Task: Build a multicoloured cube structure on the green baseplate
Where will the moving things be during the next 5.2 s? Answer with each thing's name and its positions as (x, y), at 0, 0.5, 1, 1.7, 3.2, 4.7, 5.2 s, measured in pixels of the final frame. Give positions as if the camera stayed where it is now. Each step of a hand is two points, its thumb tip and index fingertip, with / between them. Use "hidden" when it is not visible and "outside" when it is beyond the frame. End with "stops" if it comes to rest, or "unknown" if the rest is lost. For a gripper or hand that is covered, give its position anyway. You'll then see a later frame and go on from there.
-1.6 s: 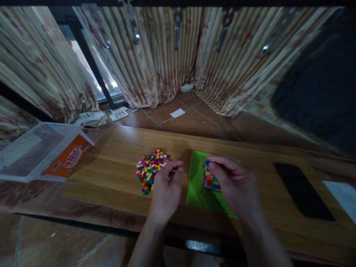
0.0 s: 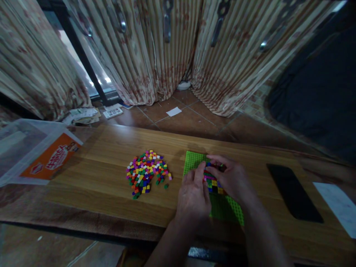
left hand: (205, 182)/(204, 163) (207, 189)/(208, 166) (206, 189)/(207, 167) (205, 192)/(207, 168) (82, 163)/(99, 158) (91, 161)/(104, 159) (145, 162)/(148, 164)
right hand: (208, 166)/(205, 157) (209, 167)/(206, 155) (211, 163)/(207, 164) (211, 162)/(206, 166) (150, 194)/(146, 192) (149, 187)/(144, 184) (159, 177)/(156, 175)

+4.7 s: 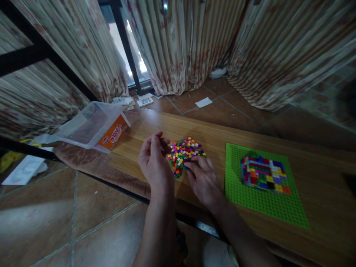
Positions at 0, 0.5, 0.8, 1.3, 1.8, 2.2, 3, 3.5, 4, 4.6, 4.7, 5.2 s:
small blue brick: hidden (205, 158) (219, 156) (226, 160) (289, 156) (268, 154) (261, 156) stops
left hand: (156, 135)/(163, 135) (196, 143)/(196, 147) (217, 151)/(216, 162) (225, 156)/(223, 169) (208, 155)/(208, 160) (198, 158)/(198, 160) (241, 169)/(244, 154) (249, 177)/(252, 157) (252, 177)/(252, 156) (232, 162)/(237, 157) (215, 155)/(220, 152) (193, 147)/(195, 144)
right hand: (190, 169)/(184, 166) (205, 161)/(202, 158) (221, 160)/(215, 151) (227, 163)/(219, 158) (288, 159)/(281, 155) (269, 156)/(265, 154) (262, 158)/(259, 154) (261, 159)/(256, 156) (261, 160)/(259, 155) (285, 150)/(280, 150) (307, 150)/(304, 150) (218, 170)/(213, 166)

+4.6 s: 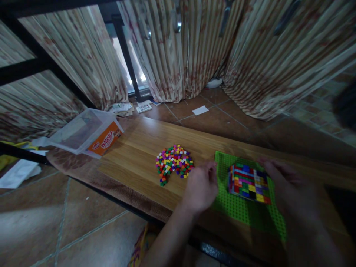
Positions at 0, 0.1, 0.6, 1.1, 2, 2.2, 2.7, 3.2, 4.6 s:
small pink brick: hidden hidden hidden hidden (203, 172) (205, 171) (227, 166) (257, 168) (241, 167)
left hand: (215, 171)/(221, 167) (199, 164)/(205, 161) (178, 155)/(181, 153) (186, 160)/(190, 162) (210, 165)/(201, 178) (209, 163)/(203, 176) (201, 168)/(203, 169) (199, 177)/(203, 178) (239, 183)/(240, 168)
right hand: (264, 161)/(261, 161) (282, 162)/(280, 161) (203, 179)/(198, 175) (199, 173)/(195, 173) (204, 174)/(203, 177) (207, 172)/(205, 172) (229, 168)/(225, 164) (259, 168)/(254, 168) (246, 164)/(243, 161)

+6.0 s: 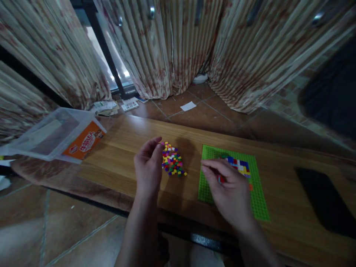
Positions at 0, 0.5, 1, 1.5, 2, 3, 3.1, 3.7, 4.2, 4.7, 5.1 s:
small pink brick: hidden hidden hidden hidden hidden hidden hidden (208, 168) (223, 171) (222, 158) (223, 158)
left hand: (164, 144)/(162, 139) (148, 143)/(147, 139) (124, 143)/(124, 139) (126, 142)/(125, 138) (126, 141)/(125, 139) (130, 142)/(128, 138) (132, 142)/(131, 138) (213, 165)/(212, 174) (230, 169)/(228, 179) (217, 167)/(222, 156) (220, 169)/(224, 158)
right hand: (206, 167)/(199, 164) (188, 170)/(183, 168) (178, 172)/(174, 170) (147, 185)/(144, 186) (167, 166)/(161, 166) (162, 150)/(161, 154) (163, 148)/(161, 151) (213, 170)/(206, 169) (226, 173)/(220, 171) (225, 159)/(222, 159) (229, 157)/(226, 156)

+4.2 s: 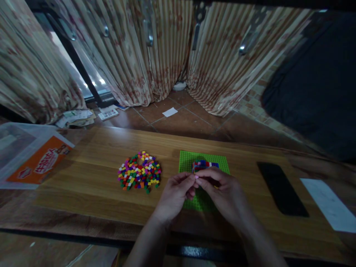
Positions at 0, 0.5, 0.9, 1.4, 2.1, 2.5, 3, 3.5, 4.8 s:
small pink brick: (196, 177) (197, 164) stops
left hand: (199, 175)/(199, 185) (191, 173)/(196, 162) (194, 175)/(198, 163) (195, 175)/(198, 163) (196, 171)/(196, 160) (200, 175)/(195, 161) (200, 177)/(198, 169) (133, 155)/(140, 155) (162, 166)/(165, 168)
right hand: (198, 179)/(193, 177) (198, 164)/(196, 164) (201, 162)/(199, 161) (200, 161)/(197, 161) (217, 161)/(213, 159) (212, 164)/(205, 159) (214, 165)/(210, 160) (170, 180)/(164, 177) (164, 177)/(160, 166)

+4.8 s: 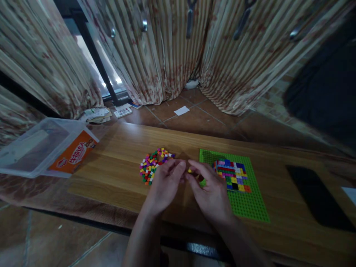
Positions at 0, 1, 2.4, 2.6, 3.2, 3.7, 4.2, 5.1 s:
small yellow brick: (190, 171) hidden (233, 161) (233, 161) (233, 161) (233, 163) hidden hidden
small yellow brick: hidden hidden hidden hidden hidden hidden (209, 169) (247, 161)
left hand: (189, 162)/(190, 165) (221, 172)/(218, 179) (225, 174)/(221, 164) (223, 174)/(222, 165) (226, 175)/(225, 166) (227, 174)/(224, 167) (194, 156)/(209, 157) (225, 175)/(212, 164)
right hand: (189, 174)/(185, 163) (217, 175)/(214, 159) (235, 161)/(231, 161) (235, 161)/(230, 161) (235, 160)/(229, 162) (233, 162)/(228, 162) (226, 169)/(221, 168) (252, 162)/(244, 159)

